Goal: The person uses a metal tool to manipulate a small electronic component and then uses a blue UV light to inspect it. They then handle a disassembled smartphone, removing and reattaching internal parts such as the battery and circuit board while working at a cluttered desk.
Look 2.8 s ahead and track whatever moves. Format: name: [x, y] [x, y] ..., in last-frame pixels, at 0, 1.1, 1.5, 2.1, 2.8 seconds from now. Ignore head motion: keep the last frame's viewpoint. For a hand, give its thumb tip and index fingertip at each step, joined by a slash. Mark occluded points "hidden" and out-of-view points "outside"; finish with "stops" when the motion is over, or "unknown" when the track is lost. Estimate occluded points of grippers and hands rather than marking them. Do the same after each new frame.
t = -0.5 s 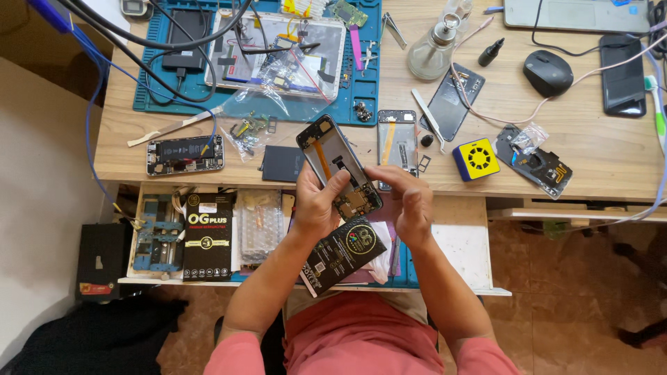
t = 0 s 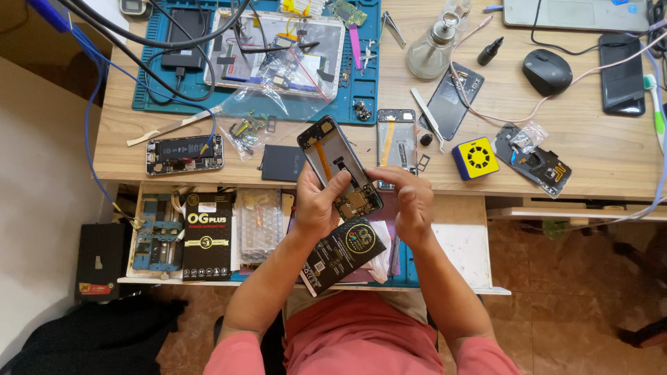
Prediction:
right hand: [418, 190]/[368, 171] [402, 198]/[367, 185] [402, 204]/[366, 186] [418, 200]/[368, 184] [420, 198]/[368, 177]

